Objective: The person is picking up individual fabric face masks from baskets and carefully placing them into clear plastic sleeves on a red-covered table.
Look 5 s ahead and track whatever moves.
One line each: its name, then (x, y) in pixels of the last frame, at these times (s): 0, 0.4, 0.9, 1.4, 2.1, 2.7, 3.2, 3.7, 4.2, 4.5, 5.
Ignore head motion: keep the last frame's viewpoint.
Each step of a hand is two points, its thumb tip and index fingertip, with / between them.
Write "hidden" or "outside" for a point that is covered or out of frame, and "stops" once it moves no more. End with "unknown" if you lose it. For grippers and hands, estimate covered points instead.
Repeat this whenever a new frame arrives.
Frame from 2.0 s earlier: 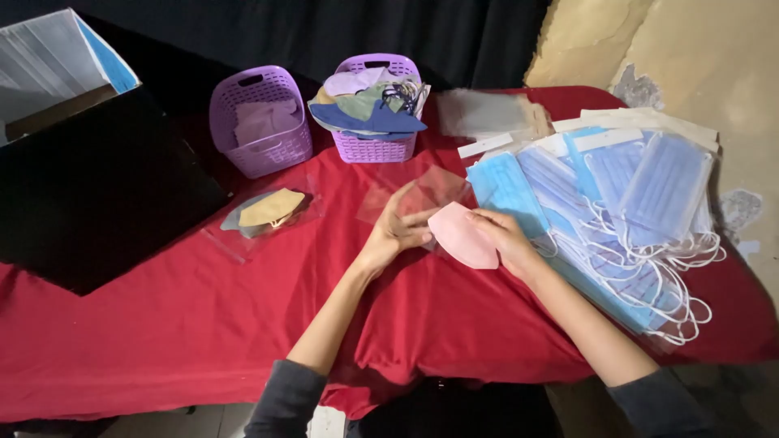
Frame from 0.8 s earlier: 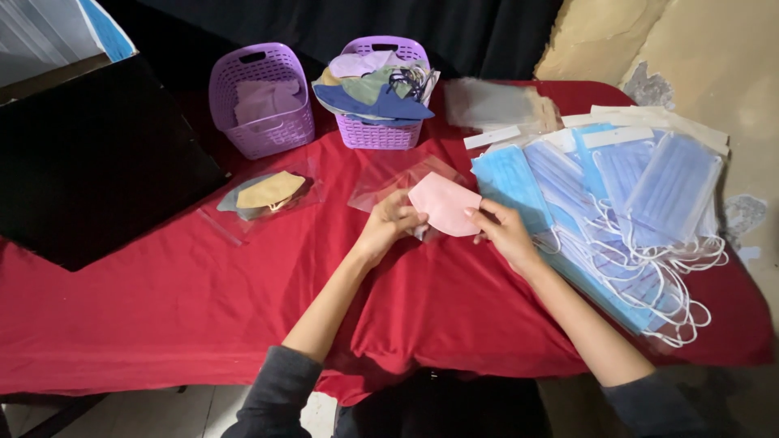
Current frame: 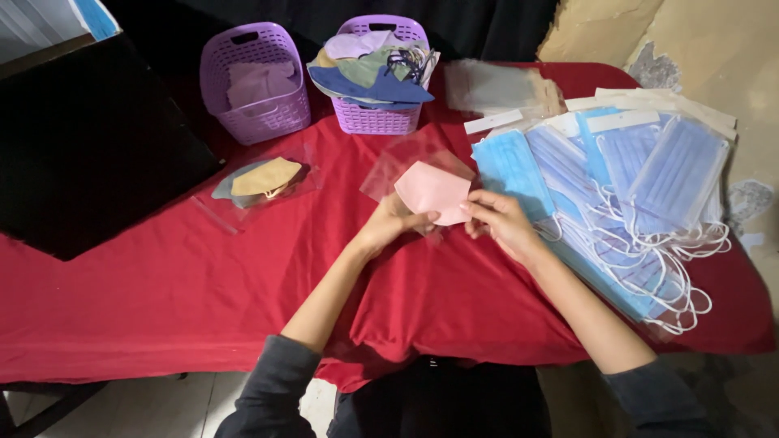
pink fabric mask: (433, 192) (429, 194) (425, 195) (350, 160) (259, 190) stops
clear plastic sleeve: (416, 180) (414, 186) (422, 191) (357, 165) (255, 187) stops
dark blue fabric mask: (382, 88) (382, 88) (382, 88) (382, 88) (382, 88) (388, 87) (434, 212) (420, 219) stops
clear plastic sleeve: hidden hidden hidden hidden hidden hidden hidden hidden (492, 93) (486, 87) (422, 165)
left hand: (437, 217)/(428, 203) (440, 204)/(438, 204) (449, 214)/(446, 211) (384, 167)/(381, 163) (393, 150)/(384, 128) (411, 110)/(413, 100) (429, 250)/(427, 233) (372, 208)/(369, 187) (372, 211)/(369, 188) (372, 207)/(369, 186) (365, 139)/(420, 166)
right hand: (463, 208)/(463, 204) (467, 205)/(464, 201) (461, 213)/(459, 207) (468, 197)/(456, 197) (464, 207)/(453, 204) (460, 213)/(449, 211) (474, 200)/(463, 199) (479, 118)/(480, 115) (492, 111)/(497, 113) (502, 95)/(499, 86) (452, 195)/(445, 182)

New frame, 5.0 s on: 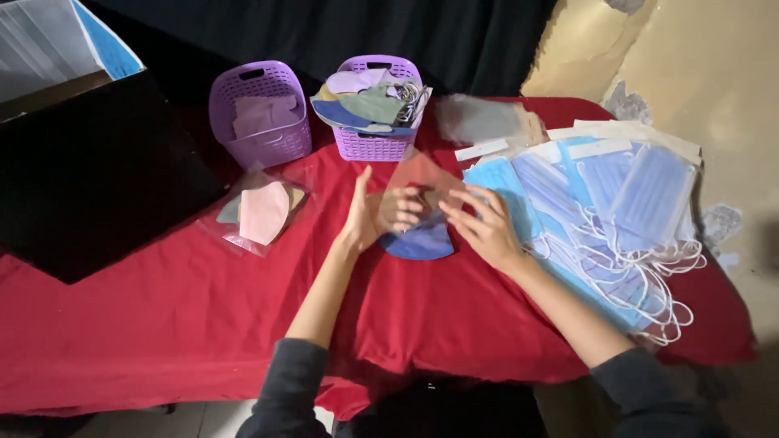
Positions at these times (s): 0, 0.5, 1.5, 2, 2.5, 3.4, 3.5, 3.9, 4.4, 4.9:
dark blue fabric mask: (419, 238) (419, 238) (418, 233) (417, 231) (416, 227) (452, 202) (452, 204) (446, 208) (444, 210) (441, 215)
clear plastic sleeve: (420, 189) (414, 191) (379, 183) (383, 191) (388, 187) (385, 199) stops
left hand: (367, 165)/(418, 190) (405, 201)/(410, 195) (379, 191)/(377, 189) (377, 189)/(376, 190) (375, 188)/(373, 191) (367, 187)/(370, 187) (368, 187)/(371, 186) (366, 187)/(372, 184) stops
right hand: (449, 216)/(442, 205) (451, 220)/(449, 196) (448, 247)/(436, 232) (441, 249)/(435, 232) (444, 245)/(437, 233) (476, 211)/(481, 179) (472, 213)/(468, 188) (468, 215)/(461, 201) (462, 215)/(459, 202) (449, 240)/(449, 214)

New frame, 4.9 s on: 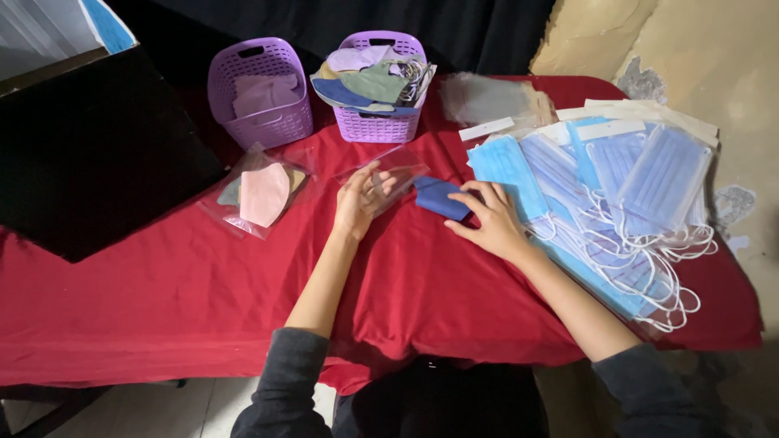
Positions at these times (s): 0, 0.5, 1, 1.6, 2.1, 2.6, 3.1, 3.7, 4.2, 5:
dark blue fabric mask: (443, 198) (447, 196) (460, 208) (452, 219) (445, 212) (441, 204) (445, 196) (431, 178) (261, 183) (266, 188)
clear plastic sleeve: (387, 180) (388, 179) (394, 180) (425, 198) (428, 200) (427, 189) (429, 181) (429, 181) (267, 180) (268, 186)
left hand: (367, 171)/(376, 161) (367, 171)/(376, 162) (376, 168)/(381, 162) (427, 189)/(428, 182) (431, 203)/(430, 200) (442, 218)/(438, 223) (440, 199)/(436, 185) (435, 200)/(429, 191) (284, 169)/(288, 173) (355, 97)/(348, 88)
right hand: (451, 223)/(451, 197) (473, 203)/(458, 196) (464, 206)/(467, 183) (453, 210)/(453, 200) (453, 208)/(452, 198) (459, 205)/(457, 201) (466, 204)/(466, 210) (465, 205)/(461, 194) (467, 201)/(458, 194) (462, 212)/(453, 208)

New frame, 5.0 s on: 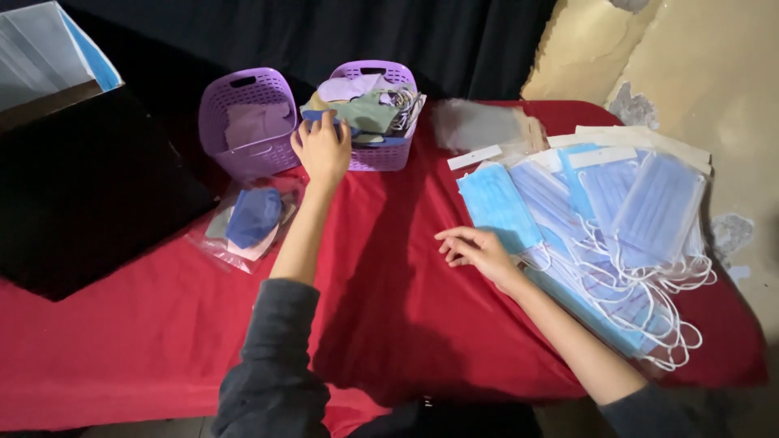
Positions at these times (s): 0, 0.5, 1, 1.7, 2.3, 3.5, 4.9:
sage green fabric mask: (366, 114) (366, 114) (382, 104) (411, 225) (413, 243) stops
dark blue fabric mask: (329, 119) (329, 119) (330, 118) (370, 202) (371, 224) (352, 140) (352, 140)
left hand: (342, 124)/(335, 116) (368, 123)/(363, 114) (376, 122)/(370, 121) (383, 227)/(387, 207) (365, 238)/(355, 199) (369, 230)/(355, 201) (377, 236)/(371, 213)
right hand: (449, 240)/(440, 235) (446, 244)/(434, 238) (442, 247)/(432, 240) (443, 248)/(434, 238) (461, 224)/(445, 216) (450, 239)/(440, 226) (473, 146)/(472, 138)

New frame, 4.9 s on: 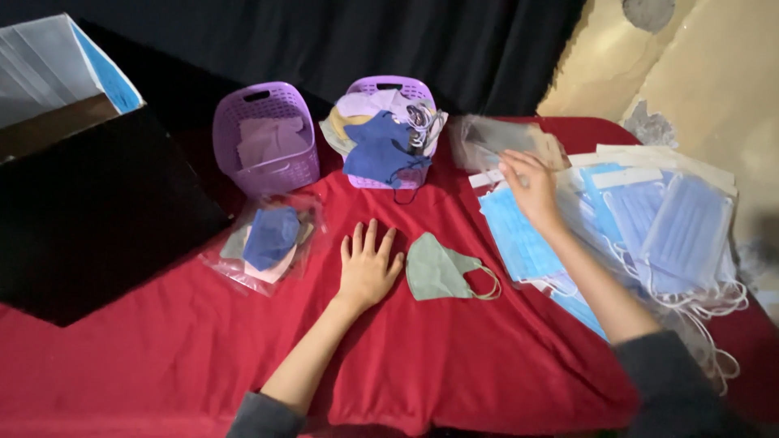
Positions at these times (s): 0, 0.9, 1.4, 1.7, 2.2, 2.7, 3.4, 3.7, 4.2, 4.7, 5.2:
sage green fabric mask: (438, 269) (438, 269) (434, 267) (435, 259) (447, 258) (447, 254) (469, 237) (469, 244) (468, 247) (456, 287) (459, 281)
clear plastic sleeve: (497, 146) (439, 253) (387, 223) (371, 210) (364, 211) (365, 209) (362, 209) (362, 207) (364, 208) (390, 218) (399, 230)
left hand: (401, 256)/(393, 232) (415, 258)/(425, 248) (381, 226)/(381, 222) (372, 223)/(374, 224) (362, 226)/(362, 220) (374, 231)/(364, 218) (368, 227)/(361, 221) (368, 228)/(361, 221) (369, 227)/(364, 221) (399, 235)/(392, 230) (409, 246)/(403, 237)
right hand: (501, 164)/(499, 156) (464, 265)/(465, 236) (444, 303)/(446, 271) (465, 274)/(460, 272) (479, 263)/(469, 258) (475, 266)/(463, 262) (489, 246)/(489, 225) (471, 265)/(482, 247) (487, 252)/(476, 242) (453, 293)/(453, 260) (457, 281)/(456, 261)

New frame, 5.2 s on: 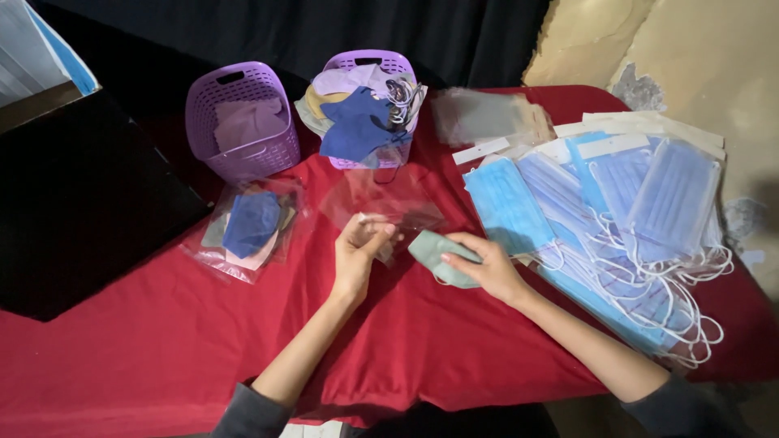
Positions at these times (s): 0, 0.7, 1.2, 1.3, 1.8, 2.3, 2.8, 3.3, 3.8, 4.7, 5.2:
sage green fabric mask: (444, 258) (449, 255) (431, 238) (430, 241) (418, 239) (424, 220) (420, 215) (323, 184) (236, 226) stops
dark blue fabric mask: (358, 136) (358, 136) (358, 136) (358, 136) (358, 136) (358, 136) (358, 136) (358, 136) (358, 136) (386, 177) (407, 234)
clear plastic sleeve: (380, 209) (400, 216) (391, 211) (396, 213) (395, 214) (409, 220) (411, 223) (331, 196) (249, 225) stops
left hand: (392, 225)/(386, 216) (422, 249)/(412, 221) (407, 238)/(398, 215) (418, 244)/(407, 214) (417, 242)/(406, 220) (430, 253)/(419, 229) (435, 251)/(426, 230) (346, 204)/(337, 200) (339, 204)/(350, 197) (382, 206)/(378, 203) (359, 222)/(361, 225)
right hand: (442, 258)/(440, 238) (445, 254)/(442, 236) (457, 241)/(455, 231) (455, 242)/(452, 233) (455, 250)/(453, 246) (455, 242)/(453, 231) (451, 248)/(445, 236) (460, 235)/(446, 229) (459, 237)/(446, 230) (458, 239)/(446, 234) (484, 217)/(475, 207)

